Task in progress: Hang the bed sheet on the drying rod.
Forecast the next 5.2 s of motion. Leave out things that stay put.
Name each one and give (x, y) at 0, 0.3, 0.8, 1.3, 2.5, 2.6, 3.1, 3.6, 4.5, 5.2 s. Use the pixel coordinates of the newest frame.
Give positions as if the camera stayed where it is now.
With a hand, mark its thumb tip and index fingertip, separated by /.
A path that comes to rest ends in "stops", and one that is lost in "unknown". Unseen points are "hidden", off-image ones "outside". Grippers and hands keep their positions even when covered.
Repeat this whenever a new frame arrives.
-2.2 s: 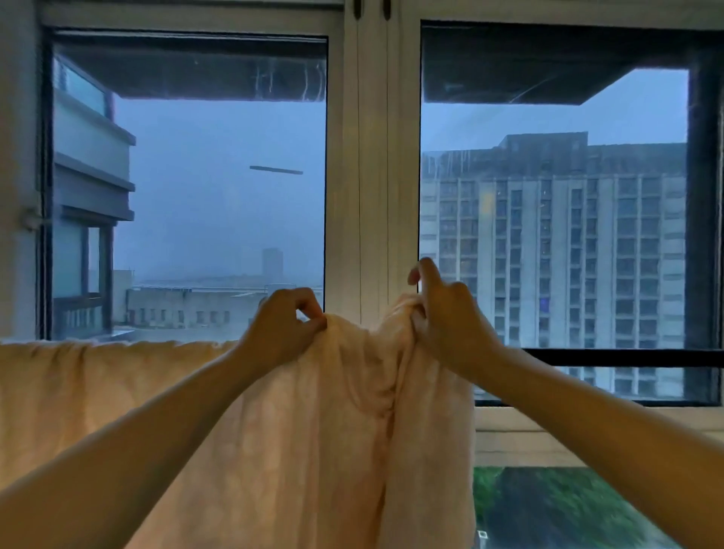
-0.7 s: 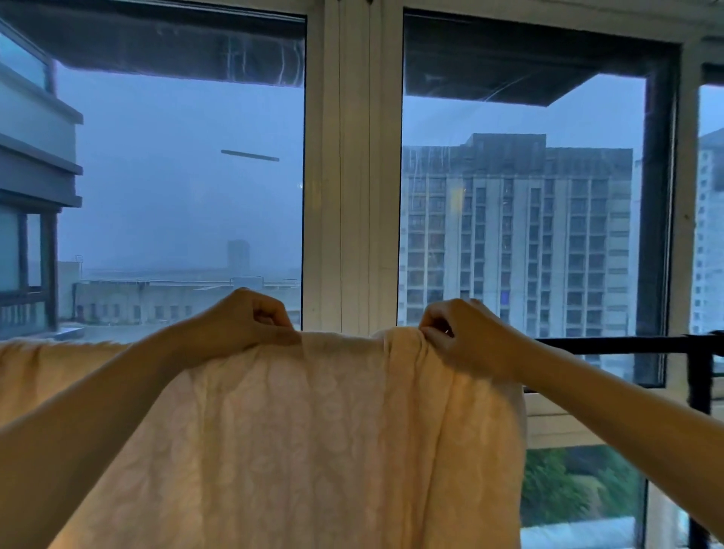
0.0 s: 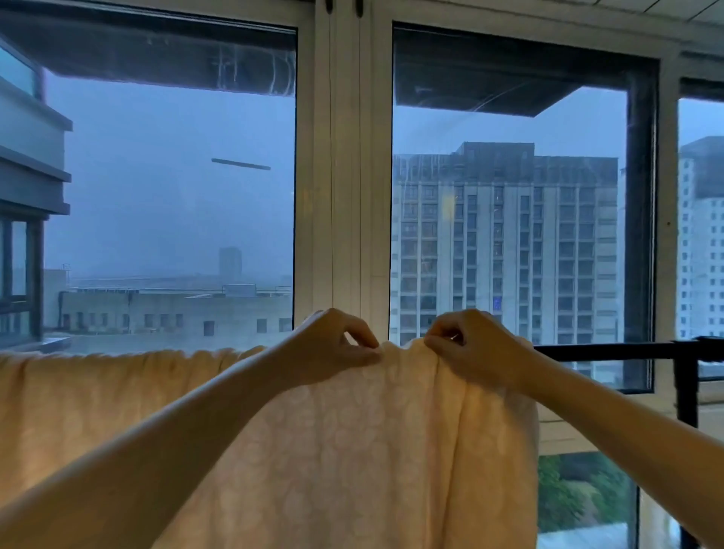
peach bed sheet with dark trim: (300, 453) (312, 445) (288, 440) (311, 456) (372, 449) (365, 455) (347, 452) (350, 442) (385, 447) (345, 432)
left hand: (380, 349)/(379, 348) (363, 335)/(358, 343) (312, 336)/(305, 344) (315, 339)/(316, 352) (427, 329)/(424, 339) (427, 329)/(424, 341) (427, 329)/(422, 341) (416, 315)/(413, 328) (415, 325)/(410, 336) (446, 314)/(429, 337)
right hand: (424, 336)/(422, 346) (439, 341)/(433, 343) (445, 356)/(437, 350) (483, 339)/(468, 332) (502, 327)/(523, 357) (503, 328)/(526, 354) (506, 324)/(509, 336) (502, 293)/(498, 308) (536, 312)/(526, 310) (442, 318)/(421, 288)

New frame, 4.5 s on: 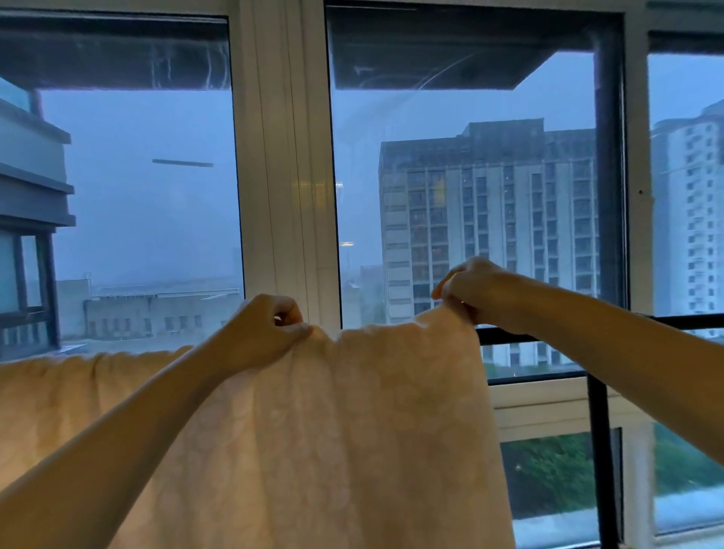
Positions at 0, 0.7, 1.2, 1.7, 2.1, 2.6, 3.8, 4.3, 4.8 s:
peach bed sheet with dark trim: (266, 447) (207, 435) (200, 449) (201, 440) (219, 432) (286, 438) (344, 450) (395, 468) (408, 470)
left hand: (313, 318)/(304, 330) (321, 306)/(314, 331) (310, 319)/(310, 333) (309, 321)/(306, 335) (306, 313)/(297, 336) (325, 332)/(319, 330) (393, 318)/(393, 330) (387, 321)/(392, 330) (452, 323)/(456, 331)
right hand: (439, 297)/(434, 296) (333, 310)/(319, 280) (377, 322)/(358, 328) (328, 333)/(335, 325) (339, 313)/(345, 319) (489, 287)/(493, 293) (505, 314)/(502, 317) (590, 293)/(592, 296) (571, 315)/(557, 318)

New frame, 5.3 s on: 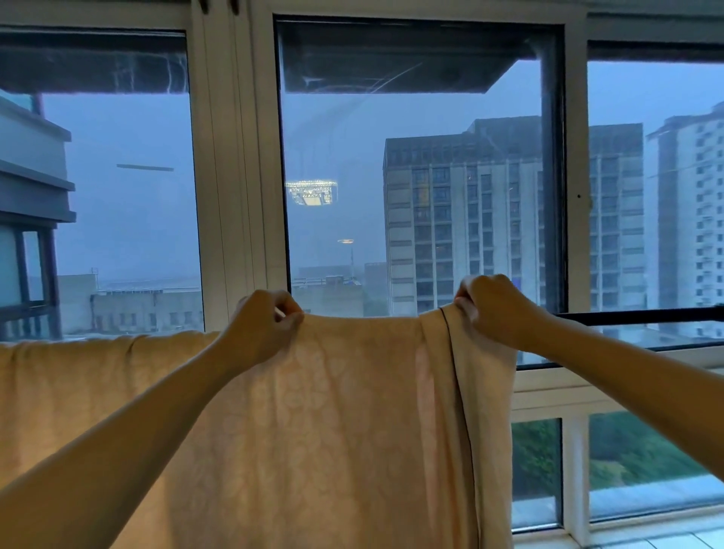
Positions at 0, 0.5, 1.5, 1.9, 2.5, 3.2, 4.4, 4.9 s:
peach bed sheet with dark trim: (266, 441) (277, 441) (272, 440) (298, 434) (325, 428) (399, 431) (402, 421) (426, 439)
left hand: (302, 310)/(302, 315) (335, 316)/(337, 319) (305, 316)/(313, 314) (377, 313)/(369, 323) (358, 311)/(347, 327) (458, 309)/(459, 319) (431, 313)/(433, 317) (455, 322)/(461, 313)
right hand: (455, 296)/(456, 301) (424, 313)/(426, 311) (412, 311)/(413, 313) (432, 327)/(426, 317) (492, 287)/(497, 289) (544, 278)/(538, 278) (569, 271)/(549, 270) (566, 315)/(570, 313)

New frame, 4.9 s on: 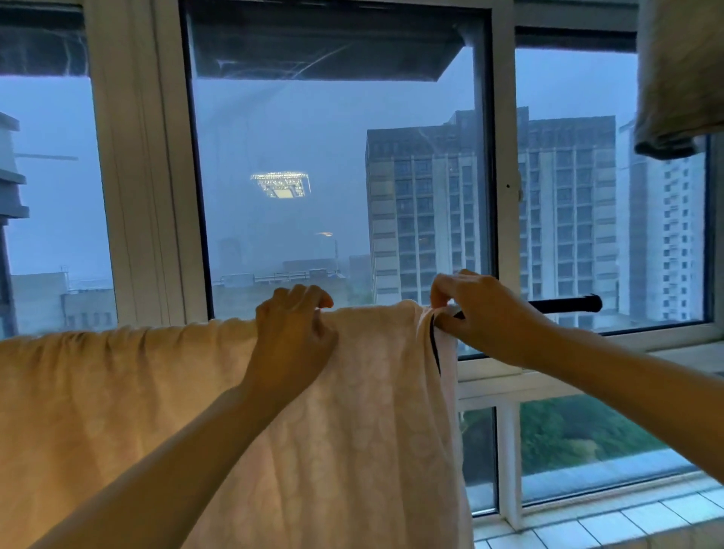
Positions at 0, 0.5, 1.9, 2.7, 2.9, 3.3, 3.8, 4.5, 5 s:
peach bed sheet with dark trim: (266, 447) (238, 414) (430, 396) (439, 410) (445, 419) (480, 451) (476, 461) (471, 415) (456, 443)
left hand: (323, 320)/(331, 310) (454, 316)/(425, 312) (529, 314)/(537, 303) (544, 322)/(549, 309) (542, 331)/(556, 305) (571, 356)/(570, 356) (583, 339)/(547, 330) (585, 301)/(567, 306) (548, 334)/(535, 309)
right hand: (426, 310)/(432, 307) (426, 287)/(434, 293) (545, 289)/(542, 291) (531, 317)/(551, 310) (535, 327)/(520, 307) (546, 348)/(562, 349) (561, 328)/(550, 339) (563, 294)/(552, 295) (553, 344)/(556, 342)

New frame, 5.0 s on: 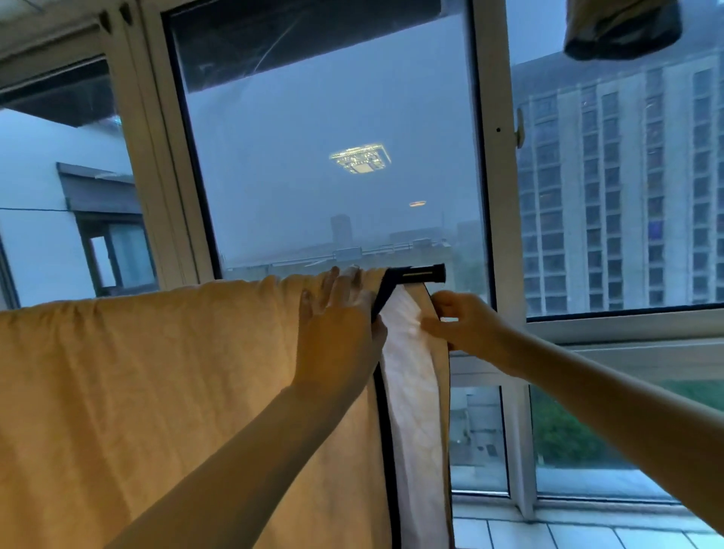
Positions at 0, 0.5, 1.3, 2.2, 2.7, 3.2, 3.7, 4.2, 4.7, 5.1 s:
peach bed sheet with dark trim: (215, 408) (234, 455) (253, 452) (268, 462) (251, 462) (249, 467) (234, 463) (247, 406) (227, 367) (227, 367)
left hand: (378, 311)/(377, 285) (373, 386)/(380, 377) (400, 476)/(395, 482) outside (390, 547)/(375, 546) (374, 478)/(361, 472) (373, 456)/(357, 442) (313, 292)/(319, 279) (287, 280)/(290, 285) (280, 272)/(284, 285)
right hand: (417, 322)/(417, 321) (415, 401)/(421, 404) (426, 490)/(429, 504) (422, 526)/(418, 531) (416, 497)/(411, 499) (420, 495)/(422, 523) (420, 460)/(419, 439) (378, 278)/(374, 271) (381, 265)/(375, 277) (368, 270)/(370, 275)

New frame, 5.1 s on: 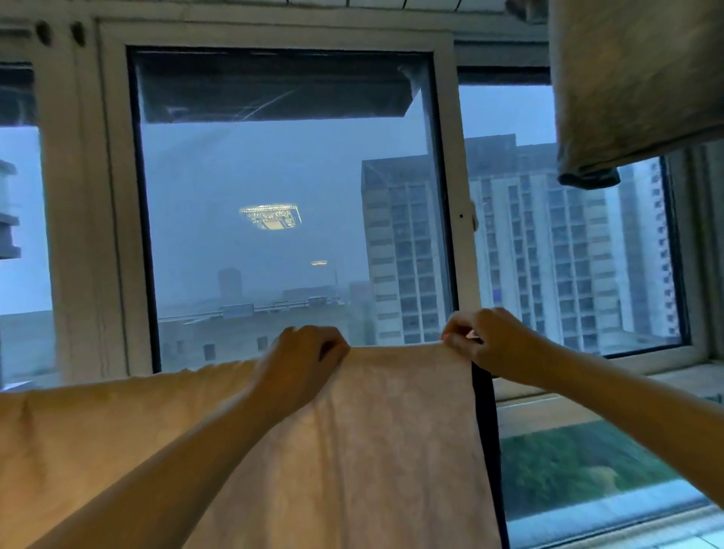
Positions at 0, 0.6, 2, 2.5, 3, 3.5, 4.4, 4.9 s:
peach bed sheet with dark trim: (283, 464) (265, 470) (293, 460) (312, 463) (310, 456) (306, 454) (306, 467) (282, 456)
left hand: (343, 341)/(347, 355) (308, 357)/(307, 357) (326, 332)/(333, 338) (379, 337)/(377, 354) (361, 325)/(352, 346) (342, 320)/(336, 342) (367, 336)/(357, 352) (314, 343)/(314, 352)
right hand: (444, 338)/(441, 343) (383, 349)/(379, 347) (410, 327)/(413, 330) (436, 340)/(434, 339) (424, 317)/(421, 317) (444, 336)/(441, 335) (414, 337)/(415, 341) (408, 333)/(405, 337)

